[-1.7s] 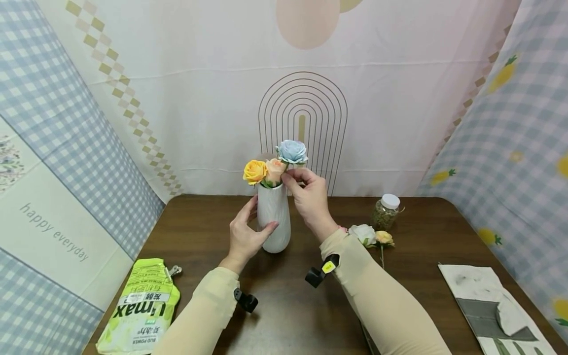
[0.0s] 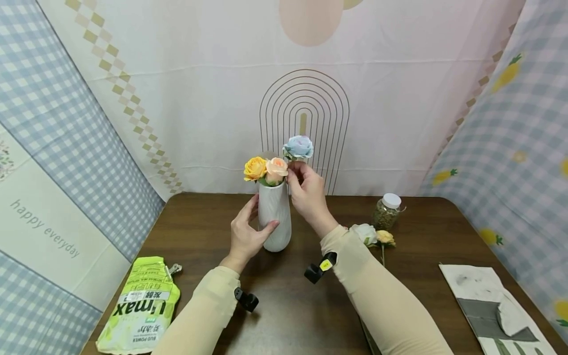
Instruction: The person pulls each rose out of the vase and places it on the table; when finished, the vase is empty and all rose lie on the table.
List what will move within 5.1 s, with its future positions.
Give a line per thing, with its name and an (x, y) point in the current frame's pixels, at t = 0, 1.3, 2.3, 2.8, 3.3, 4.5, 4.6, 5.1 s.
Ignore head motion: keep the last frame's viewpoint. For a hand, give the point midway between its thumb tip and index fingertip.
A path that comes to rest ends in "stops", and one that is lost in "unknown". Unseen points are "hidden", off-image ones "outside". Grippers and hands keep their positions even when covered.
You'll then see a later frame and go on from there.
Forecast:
light blue rose: (298, 148) (305, 141) (327, 146) (334, 145) (340, 151) (356, 151) (368, 152) (445, 152)
right hand: (289, 170) (291, 159) (303, 163) (309, 164) (310, 165) (320, 164) (329, 164) (391, 161)

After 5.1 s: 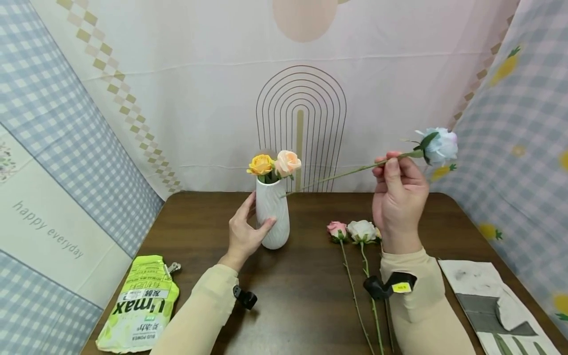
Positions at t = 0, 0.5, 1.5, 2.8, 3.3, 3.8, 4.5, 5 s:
light blue rose: (438, 146) (378, 170) (317, 212) (316, 227) stops
right hand: (386, 157) (356, 191) (326, 233) (321, 246) (324, 240) (307, 200) (282, 182) (281, 173)

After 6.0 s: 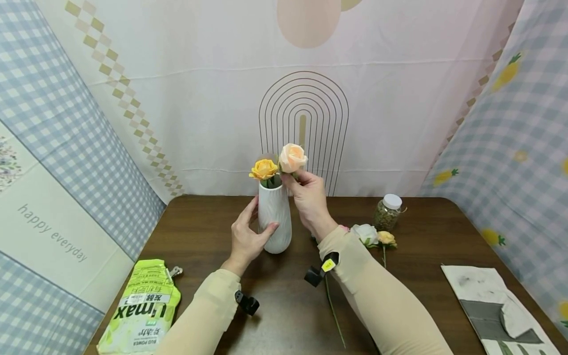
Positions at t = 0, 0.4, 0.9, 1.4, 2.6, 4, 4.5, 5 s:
peach rose: (293, 158) (301, 151) (312, 149) (330, 155) (434, 172) (319, 198) (304, 214) (301, 223)
right hand: (285, 170) (290, 163) (299, 161) (313, 160) (402, 169) (320, 215) (305, 231) (302, 239)

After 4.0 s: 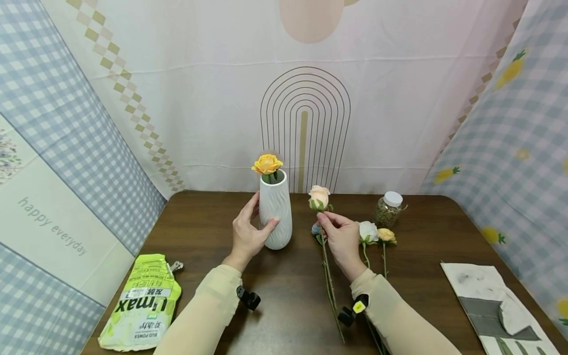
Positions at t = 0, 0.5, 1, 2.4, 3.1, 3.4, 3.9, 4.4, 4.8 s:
peach rose: (319, 197) (304, 212) (302, 221) (300, 228) stops
large yellow rose: (267, 164) (267, 164) (267, 164) (267, 164) (263, 165) (259, 162) (257, 165) (255, 159) (249, 162)
right hand: (321, 214) (305, 230) (302, 237) (286, 179) (271, 173) (266, 174) (264, 175) (264, 169) (257, 175)

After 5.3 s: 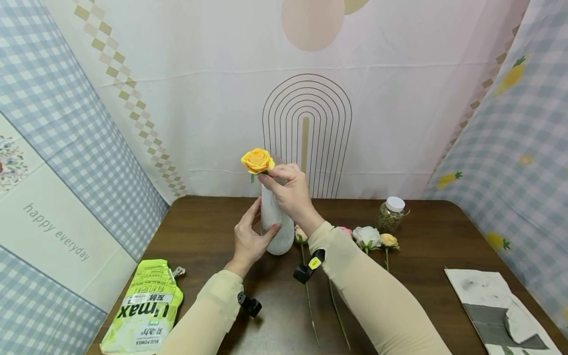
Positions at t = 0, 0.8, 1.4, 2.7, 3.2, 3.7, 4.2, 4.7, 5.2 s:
large yellow rose: (257, 161) (289, 153) (307, 150) (343, 151) (425, 160) (454, 185) (419, 205) (416, 233) (410, 239)
right hand: (262, 176) (284, 168) (297, 163) (327, 158) (392, 163) (422, 191) (418, 224) (418, 248) (417, 253)

